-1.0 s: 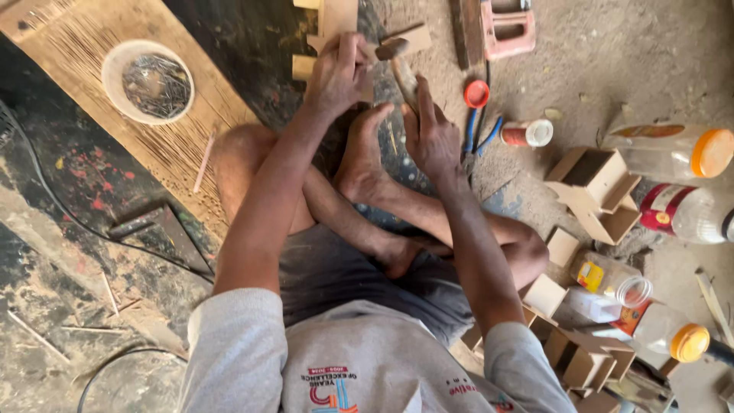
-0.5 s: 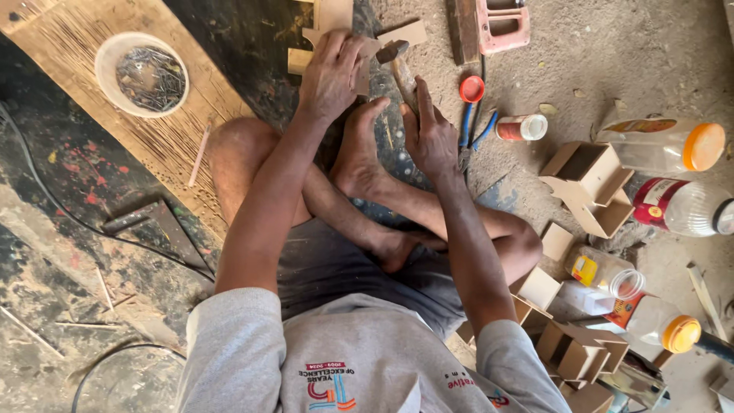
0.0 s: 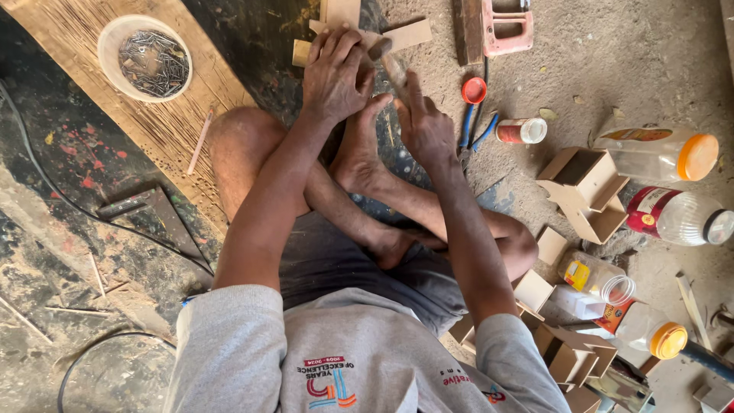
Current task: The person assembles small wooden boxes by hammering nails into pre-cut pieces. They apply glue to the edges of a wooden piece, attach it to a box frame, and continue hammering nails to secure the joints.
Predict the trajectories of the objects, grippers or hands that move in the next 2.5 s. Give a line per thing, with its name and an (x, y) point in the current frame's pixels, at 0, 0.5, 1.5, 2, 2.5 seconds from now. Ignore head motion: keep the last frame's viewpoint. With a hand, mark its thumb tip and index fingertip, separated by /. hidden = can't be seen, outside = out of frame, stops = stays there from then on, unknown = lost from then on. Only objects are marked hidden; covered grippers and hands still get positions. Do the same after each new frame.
wooden-handled hammer: (395, 69) (398, 59) (415, 99) (407, 90) (434, 112)
partly assembled wooden box frame: (336, 26) (336, 19) (355, 42) (353, 44) (356, 50)
left hand: (377, 69)/(362, 39) (376, 70)/(361, 39) (404, 92)/(366, 62) (404, 84)/(366, 55) (392, 81)/(367, 59)
right hand: (405, 101)/(420, 68) (401, 98)/(419, 63) (415, 129)/(433, 101) (408, 121)/(424, 89) (433, 130)/(437, 123)

